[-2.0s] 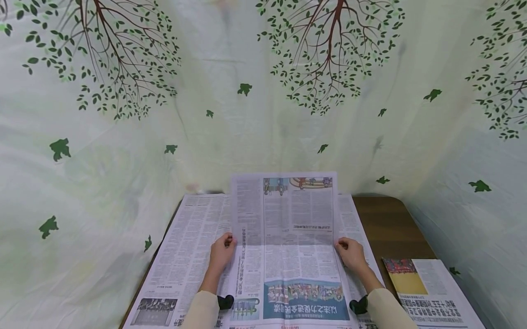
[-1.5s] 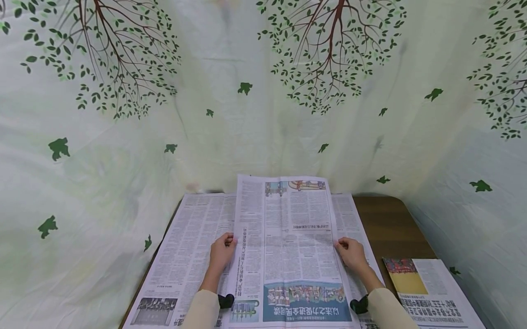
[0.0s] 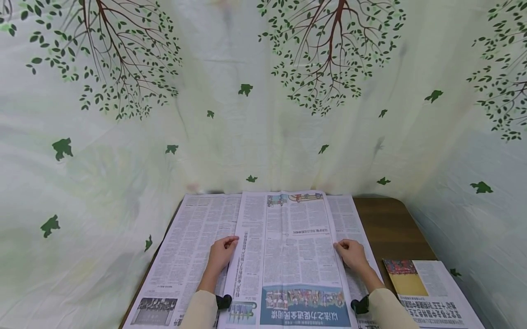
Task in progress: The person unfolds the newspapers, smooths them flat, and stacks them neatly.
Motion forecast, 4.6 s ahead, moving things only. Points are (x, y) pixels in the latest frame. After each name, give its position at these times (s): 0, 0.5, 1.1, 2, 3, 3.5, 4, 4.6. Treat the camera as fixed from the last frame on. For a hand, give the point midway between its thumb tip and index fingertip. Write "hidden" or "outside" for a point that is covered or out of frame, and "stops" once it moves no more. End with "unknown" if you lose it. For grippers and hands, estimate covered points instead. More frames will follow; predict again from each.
left hand: (231, 239) (232, 240) (232, 242) (237, 242) (302, 260) (314, 263) (322, 263) (326, 263)
right hand: (328, 247) (328, 242) (330, 252) (333, 271) (329, 271) stops

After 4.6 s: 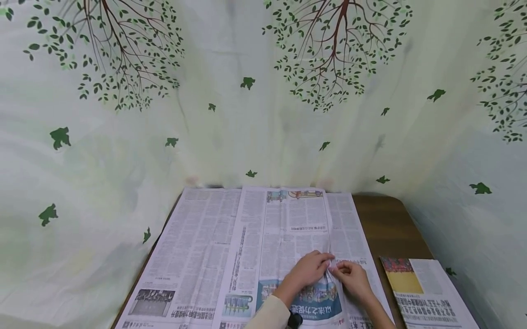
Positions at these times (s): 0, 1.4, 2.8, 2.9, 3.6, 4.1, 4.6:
newspaper with teal illustration: (283, 249) (283, 250) (296, 245) (296, 244) (302, 252) (297, 252) (294, 252)
left hand: (324, 260) (316, 265) (302, 257) (300, 256) (284, 251) (267, 249) (249, 249)
right hand: (325, 269) (324, 265) (335, 262) (337, 262) (343, 262) (344, 264) (348, 263)

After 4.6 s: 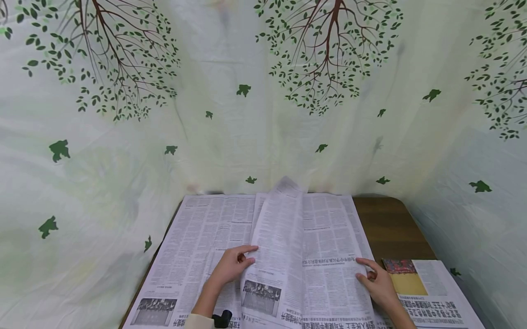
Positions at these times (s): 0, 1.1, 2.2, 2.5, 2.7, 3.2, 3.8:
newspaper with teal illustration: (295, 256) (284, 260) (272, 257) (268, 258) stops
left hand: (249, 254) (222, 257) (188, 265) (181, 266) (176, 266) (163, 270) (151, 276)
right hand: (349, 266) (357, 269) (361, 268) (363, 268) stops

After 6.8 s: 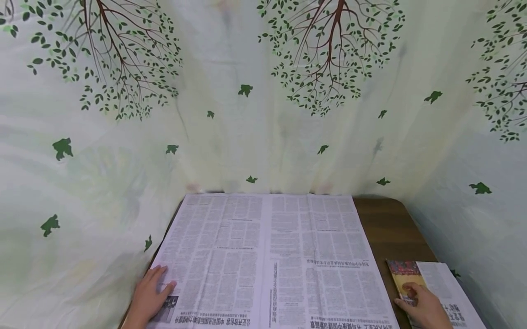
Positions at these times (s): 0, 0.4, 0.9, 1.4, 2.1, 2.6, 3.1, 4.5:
newspaper with red and yellow photo: (436, 291) (433, 293) (427, 290) (425, 284) (413, 267) (384, 271) (366, 262) (323, 260)
left hand: (164, 275) (176, 272) (189, 268) (205, 271) stops
right hand: (391, 295) (391, 300) (389, 298) (389, 289) (385, 266) (362, 252) (344, 246) (301, 242)

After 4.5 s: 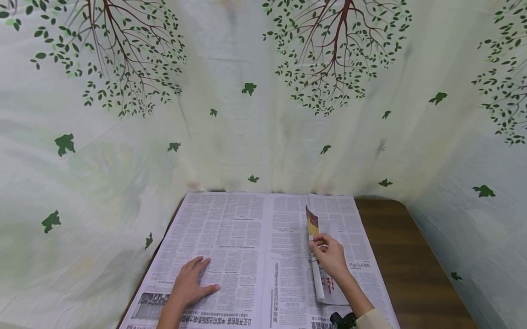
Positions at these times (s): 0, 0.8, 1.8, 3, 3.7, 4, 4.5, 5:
newspaper with red and yellow photo: (325, 260) (312, 264) (312, 264) (310, 264) stops
right hand: (303, 242) (287, 248) (304, 255) (333, 266) (331, 267) stops

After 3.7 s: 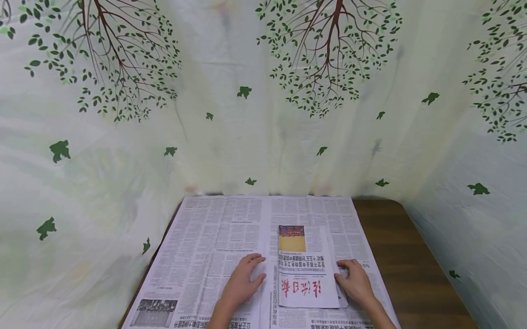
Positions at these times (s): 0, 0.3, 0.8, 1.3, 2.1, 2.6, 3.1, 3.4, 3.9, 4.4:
left hand: (258, 266) (285, 272) (289, 278) (288, 276) (303, 282) (315, 272) (316, 277) (312, 281) (307, 278) (298, 274)
right hand: (329, 268) (328, 268) (328, 267) (327, 268) (317, 265) (316, 266) (316, 268) (318, 270) stops

